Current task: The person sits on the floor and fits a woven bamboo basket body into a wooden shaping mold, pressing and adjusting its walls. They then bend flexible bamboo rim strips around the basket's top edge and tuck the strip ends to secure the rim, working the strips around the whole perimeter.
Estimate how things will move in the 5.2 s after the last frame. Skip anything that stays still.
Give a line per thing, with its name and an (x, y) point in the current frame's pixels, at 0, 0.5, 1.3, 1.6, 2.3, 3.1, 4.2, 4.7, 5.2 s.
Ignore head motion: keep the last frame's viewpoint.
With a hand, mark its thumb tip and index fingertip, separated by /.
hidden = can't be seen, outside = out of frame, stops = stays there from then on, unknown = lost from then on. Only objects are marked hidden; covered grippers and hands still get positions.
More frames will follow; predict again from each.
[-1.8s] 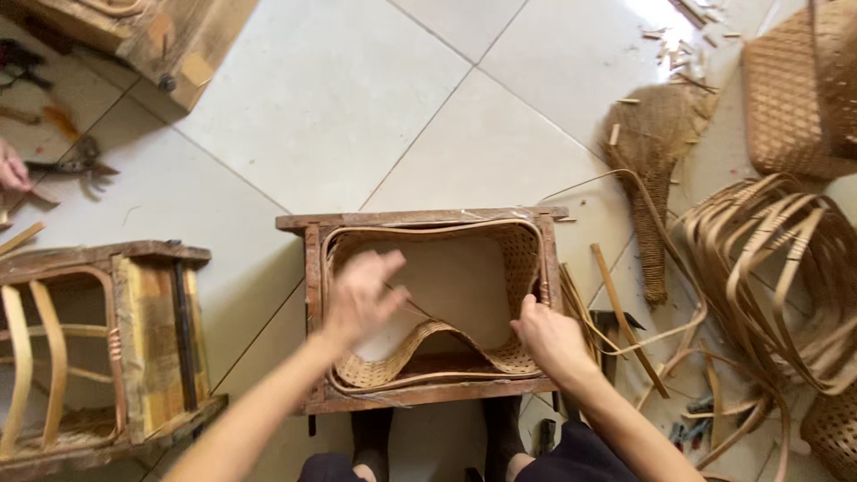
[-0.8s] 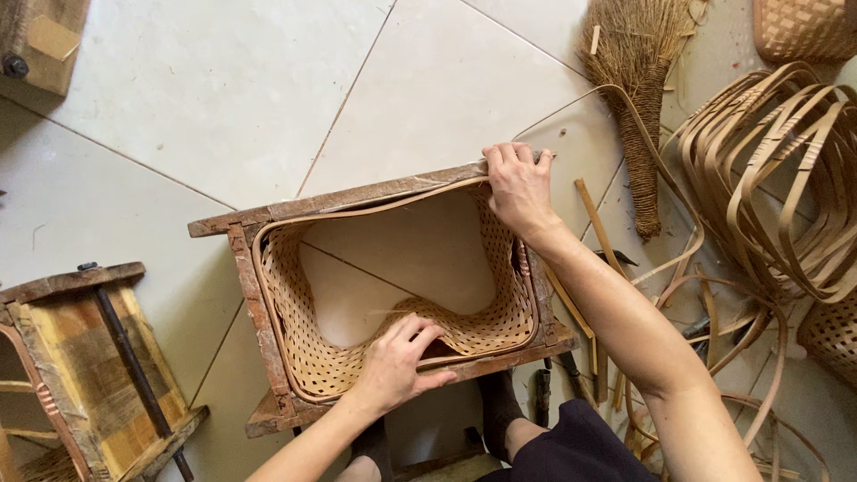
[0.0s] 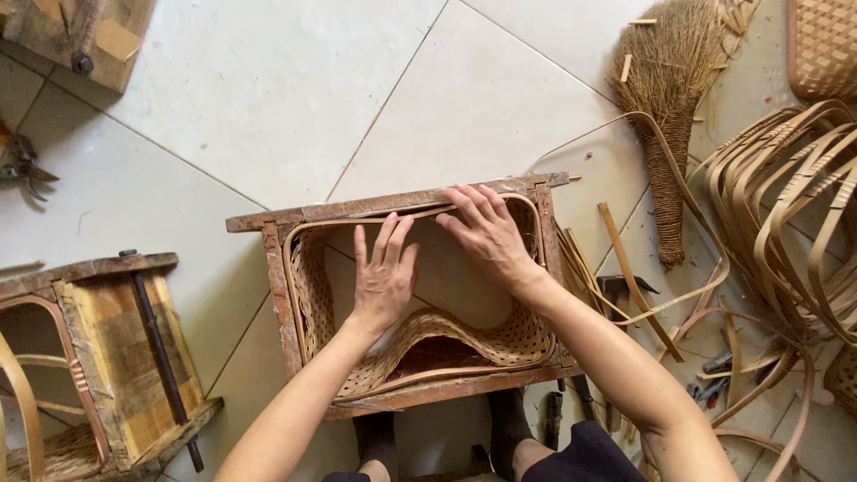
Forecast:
woven bamboo basket body: (418, 301) (418, 301) (417, 298) (416, 300) (430, 294) (434, 280) (424, 279) (431, 289) (432, 290)
left hand: (414, 256)/(415, 240) (410, 253)/(410, 220) (411, 250)/(411, 229) (415, 236)/(413, 215) (414, 227)/(408, 231) (413, 211)/(405, 218) (353, 222)/(318, 162) (321, 238)/(293, 189) (315, 237)/(286, 197)
right hand: (456, 230)/(441, 213) (457, 236)/(437, 211) (434, 229)/(429, 212) (435, 231)/(431, 217) (530, 213)/(528, 151) (525, 199)/(515, 154) (443, 208)/(427, 182) (437, 225)/(405, 206) (408, 222)/(411, 218)

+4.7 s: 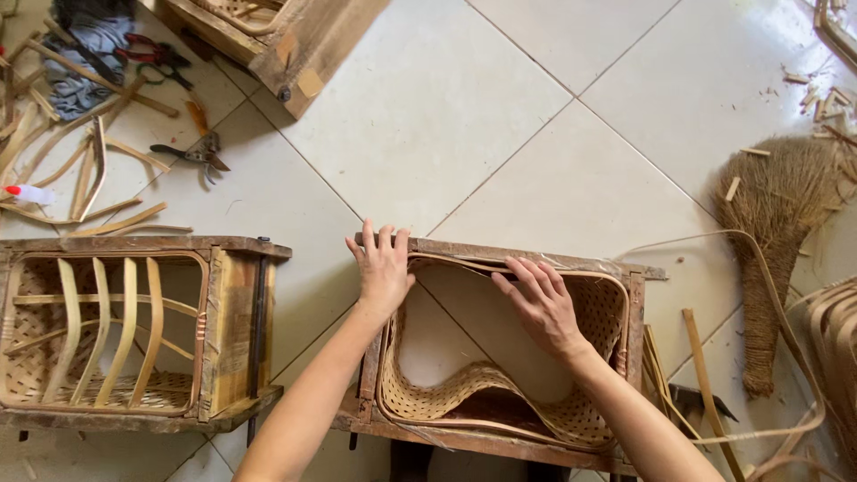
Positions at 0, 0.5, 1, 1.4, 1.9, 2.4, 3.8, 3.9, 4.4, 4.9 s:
woven bamboo basket body: (502, 355) (504, 356) (502, 358) (506, 355) (484, 366) (484, 366) (498, 369) stops
left hand: (412, 279)/(404, 231) (407, 276)/(396, 236) (401, 275)/(400, 243) (496, 405)/(493, 336) outside/(502, 421) outside/(501, 437) (472, 313)/(467, 319) (481, 313)/(477, 314) outside/(502, 439) (517, 353)/(518, 279)
right hand: (522, 296)/(499, 271) (496, 286)/(500, 283) (508, 294)/(509, 297) (536, 302)/(530, 277) (476, 397)/(463, 392) (474, 411)/(459, 407) (626, 311)/(615, 266) (632, 317)/(618, 263) (474, 428)/(458, 411) (478, 354)/(467, 352)

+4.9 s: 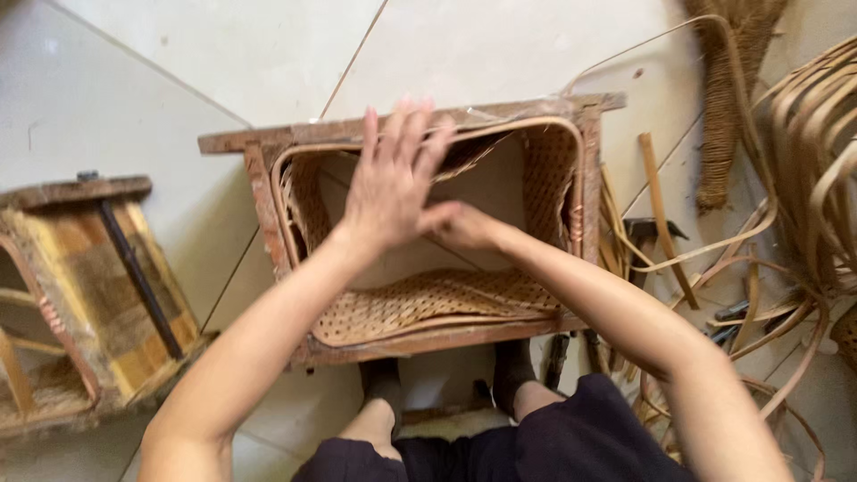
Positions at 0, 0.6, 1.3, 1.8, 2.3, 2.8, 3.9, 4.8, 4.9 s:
long bent bamboo rim strip: (747, 114) (747, 114) (747, 114) (763, 130) (563, 28) (452, 78) (420, 154) (416, 162) (418, 161)
left hand: (456, 215)/(439, 126) (442, 159)/(429, 108) (437, 155)/(431, 113) (434, 254)/(446, 221) (564, 283)/(601, 237) (498, 277)/(505, 264) (468, 271)/(466, 262) (404, 189)/(405, 159) (412, 189)/(412, 159)
right hand: (416, 224)/(406, 224) (406, 164)/(408, 162) (400, 312)/(392, 297) (604, 206)/(613, 207) (506, 268)/(510, 252) (686, 109)/(664, 63) (537, 163)/(543, 152) (576, 211)/(546, 175) (567, 221)/(543, 178)

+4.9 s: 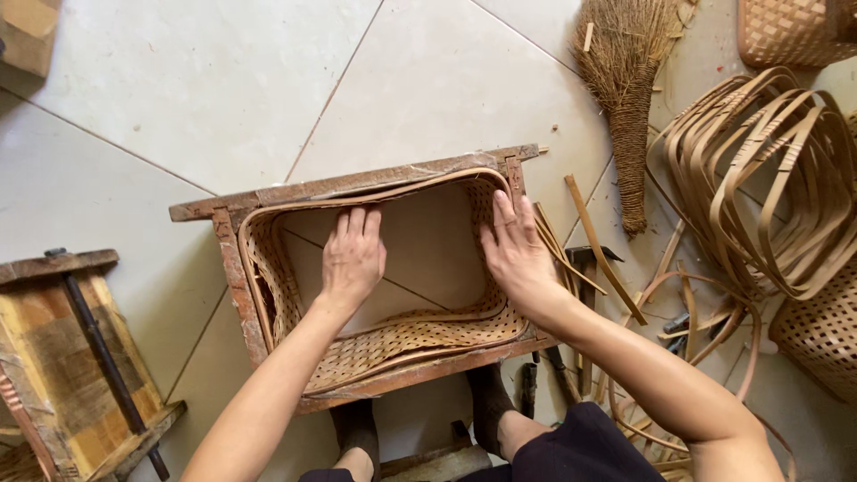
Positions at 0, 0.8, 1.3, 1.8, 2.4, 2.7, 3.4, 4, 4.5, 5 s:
long bent bamboo rim strip: (375, 214) (378, 227) (380, 324) (370, 318) (429, 321) (431, 319) (423, 325) (365, 331) (370, 331) (386, 335)
left hand: (374, 240)/(372, 214) (377, 233)/(379, 240) (356, 289)/(355, 292) (326, 331)/(325, 313) (412, 324)/(411, 316) (410, 324)/(406, 317) (385, 340)/(392, 325) (312, 343)/(308, 348) (312, 353)/(321, 349) (351, 356)/(385, 335)
right hand: (514, 256)/(488, 220) (479, 263)/(474, 238) (413, 324)/(402, 326) (407, 300)/(402, 300) (472, 310)/(480, 310) (472, 310)/(478, 311) (472, 314)/(479, 311) (412, 319)/(390, 310) (407, 316)/(385, 316) (403, 341)/(396, 325)

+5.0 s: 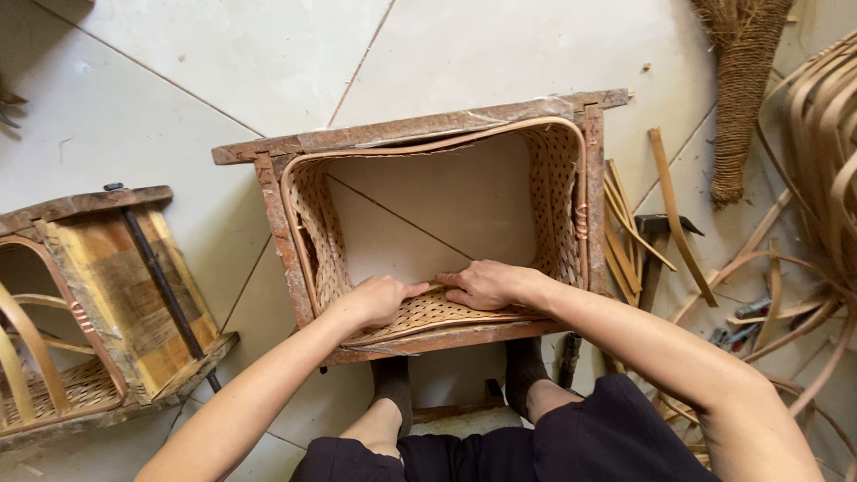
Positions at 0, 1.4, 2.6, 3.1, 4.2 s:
left hand: (392, 304)/(427, 287) (436, 150)/(429, 147) (419, 146)/(414, 107) (440, 335)/(432, 310) (424, 334)/(424, 320)
right hand: (446, 296)/(439, 278) (584, 169)/(591, 97) (564, 173)/(589, 104) (455, 334)/(448, 310) (452, 338)/(439, 323)

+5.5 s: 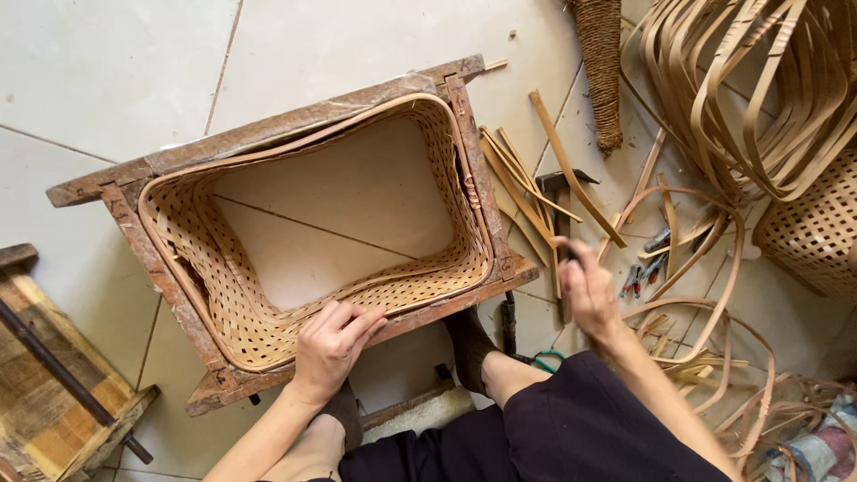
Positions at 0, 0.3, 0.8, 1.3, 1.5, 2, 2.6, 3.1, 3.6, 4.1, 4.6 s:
woven bamboo basket body: (317, 234) (324, 233) (322, 233) (321, 234) (322, 233) (323, 232) (325, 233) (326, 233) (323, 233) (325, 232) (348, 201)
knife with long wooden handle: (583, 288) (586, 305) (584, 308) (588, 303) (588, 298) (584, 318) (565, 301) (579, 314) (575, 322) (590, 303) (529, 182)
left hand: (383, 323)/(379, 311) (385, 319)/(382, 309) (386, 318)/(380, 306) (383, 320)/(377, 310) (385, 320)/(378, 309) (385, 317)/(379, 306) (388, 316)/(381, 306) (387, 316)/(378, 307) (388, 314)/(378, 308) (389, 315)/(381, 303) (251, 304)/(206, 277)
right hand: (562, 260)/(551, 243) (498, 308)/(473, 262) (497, 307)/(472, 267) (491, 304)/(467, 269) (491, 305)/(466, 272) (534, 292)/(513, 260) (512, 266)/(524, 277) (516, 262)/(514, 279) (510, 264)/(521, 276) (519, 261)/(514, 274) (423, 197)/(424, 187)

